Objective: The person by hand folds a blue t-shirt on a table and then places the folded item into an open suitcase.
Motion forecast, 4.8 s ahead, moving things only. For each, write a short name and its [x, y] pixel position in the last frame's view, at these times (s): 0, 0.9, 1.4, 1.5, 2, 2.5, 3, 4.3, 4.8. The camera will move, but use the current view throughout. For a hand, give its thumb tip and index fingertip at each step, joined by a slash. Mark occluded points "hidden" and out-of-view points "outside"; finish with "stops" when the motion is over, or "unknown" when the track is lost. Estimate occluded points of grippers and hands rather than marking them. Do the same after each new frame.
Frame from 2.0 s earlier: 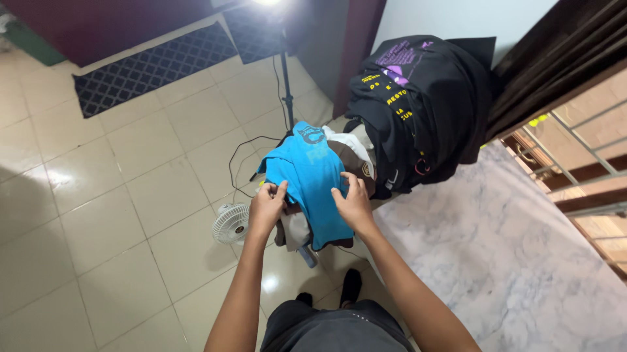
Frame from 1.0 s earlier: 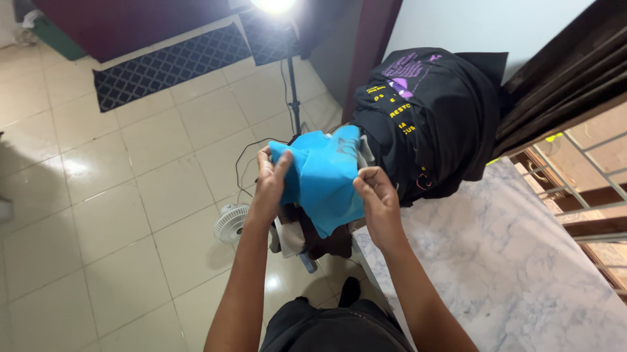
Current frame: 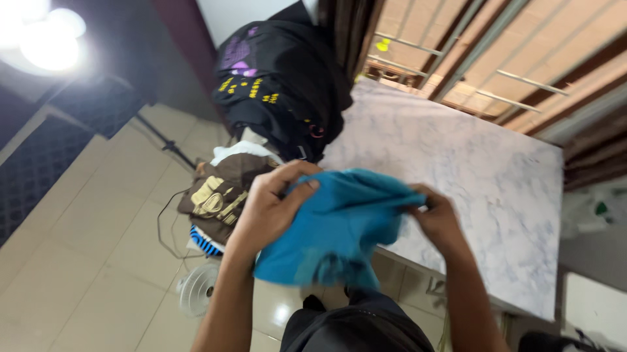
blue t-shirt: [333, 223] [493, 180] [522, 154] [525, 145] [485, 169] [424, 209] [421, 210] [451, 184] [473, 170]
left hand: [316, 185]/[320, 176] [527, 142]/[532, 140] [521, 114]/[532, 106] [520, 107]/[531, 101] [429, 144]/[439, 140] [375, 195]/[385, 187] [375, 194]/[387, 181] [403, 152]/[408, 137] [376, 135]/[377, 130]
right hand: [402, 203]/[399, 192] [487, 207]/[517, 174] [603, 153]/[602, 145] [618, 142]/[617, 134] [606, 165]/[604, 155] [482, 269]/[480, 265] [469, 258]/[474, 263] [537, 221]/[541, 216] outside

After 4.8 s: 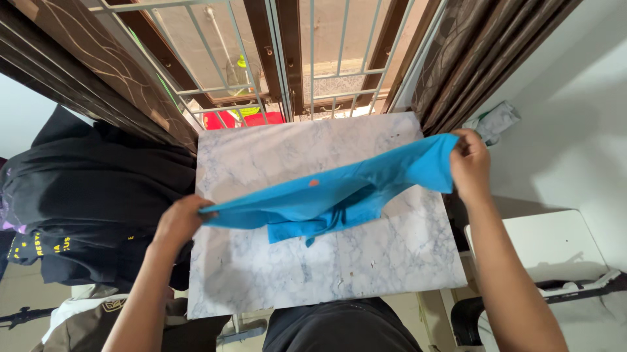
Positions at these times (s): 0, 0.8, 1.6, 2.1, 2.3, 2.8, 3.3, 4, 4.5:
blue t-shirt: [328, 196] [310, 164] [316, 227] [308, 216] [307, 207] [307, 211] [307, 211] [307, 211] [315, 208]
left hand: [213, 214]/[213, 206] [177, 190]/[187, 173] [159, 200]/[166, 199] [203, 167]/[202, 166] [203, 156]/[203, 156] [261, 229]/[249, 214] [267, 260]/[245, 244] [329, 193]/[325, 176] [333, 158]/[333, 145]
right hand: [452, 145]/[448, 137] [443, 163]/[441, 159] [501, 162]/[494, 159] [413, 142]/[414, 140] [407, 128]/[404, 128] [370, 199]/[372, 188] [367, 240]/[379, 218] [343, 195]/[347, 178] [354, 182]/[360, 170]

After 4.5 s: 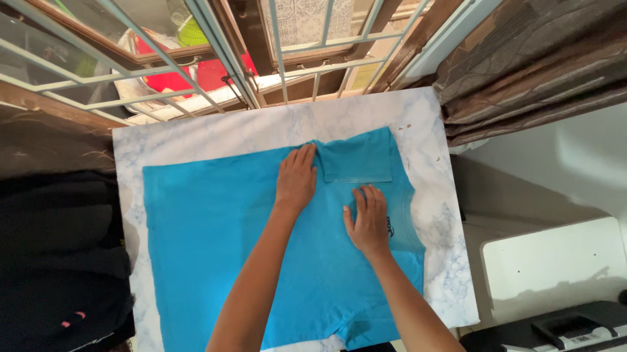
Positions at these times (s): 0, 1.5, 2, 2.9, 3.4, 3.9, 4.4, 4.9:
left hand: [316, 170]/[316, 151] [220, 175]/[194, 158] [212, 220]/[194, 200] [181, 284]/[152, 272] [291, 210]/[282, 187] stops
right hand: [345, 206]/[355, 190] [344, 205]/[358, 180] [345, 206]/[358, 181] [346, 205]/[358, 181] [350, 183]/[360, 172] [371, 125]/[380, 107] [320, 107]/[323, 103] [360, 103]/[372, 94]

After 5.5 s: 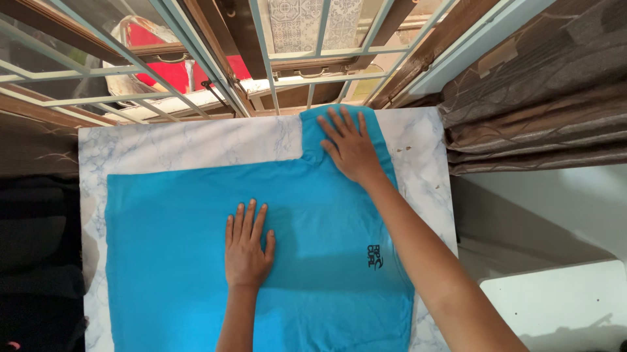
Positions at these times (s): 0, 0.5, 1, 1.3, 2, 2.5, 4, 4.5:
right hand: [322, 147]/[318, 122] [348, 163]/[341, 136] [328, 156]/[320, 128] [322, 175]/[323, 146] [327, 220]/[322, 194] [297, 233]/[296, 206] [282, 201]/[290, 173] [280, 203]/[286, 173]

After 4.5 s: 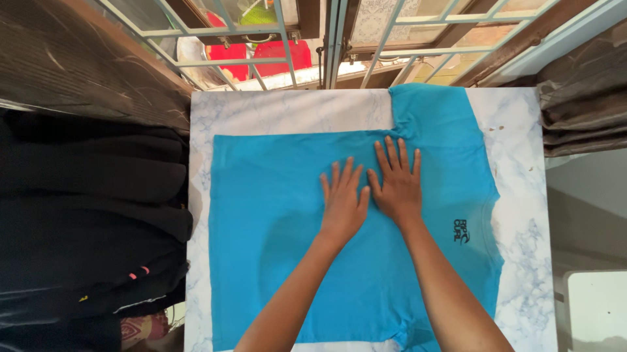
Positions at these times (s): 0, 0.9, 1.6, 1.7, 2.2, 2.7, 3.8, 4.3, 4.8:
left hand: [366, 191]/[358, 168] [275, 170]/[271, 145] [318, 254]/[314, 228] [291, 266]/[284, 241] [284, 296]/[272, 271] [358, 327]/[353, 303] outside/[434, 333] [320, 304]/[303, 276] [288, 317]/[256, 296]
right hand: [369, 171]/[379, 143] [369, 171]/[378, 141] [323, 237]/[322, 213] [314, 263]/[311, 239] [448, 272]/[466, 253] [465, 323]/[478, 302] [438, 332]/[445, 309] [423, 296]/[436, 270] [434, 293]/[449, 264]

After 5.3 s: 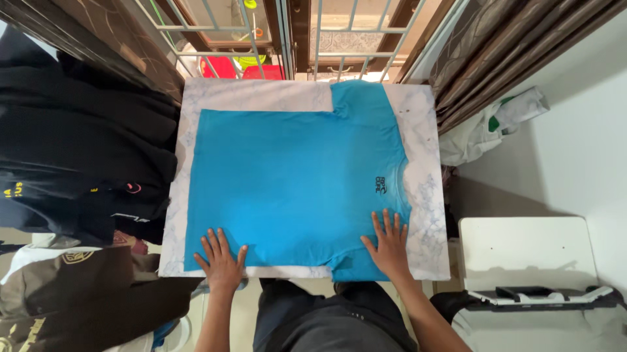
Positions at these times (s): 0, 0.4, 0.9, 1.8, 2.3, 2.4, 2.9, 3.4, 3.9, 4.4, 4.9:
left hand: [246, 248]/[218, 231] [242, 248]/[216, 229] [257, 265]/[258, 262] [202, 270]/[205, 260] [195, 268]/[199, 260] [195, 272]/[199, 266] [192, 218]/[193, 212] [198, 198]/[197, 194] [199, 204]/[191, 194] [199, 206]/[187, 194] [200, 195]/[193, 193]
right hand: [362, 238]/[374, 213] [361, 236]/[375, 216] [283, 269]/[284, 261] [377, 290]/[377, 274] [390, 284]/[387, 278] [389, 287]/[387, 282] [399, 219]/[399, 216] [393, 195]/[393, 192] [397, 219]/[408, 224] [395, 216]/[402, 209] [320, 195]/[323, 192]

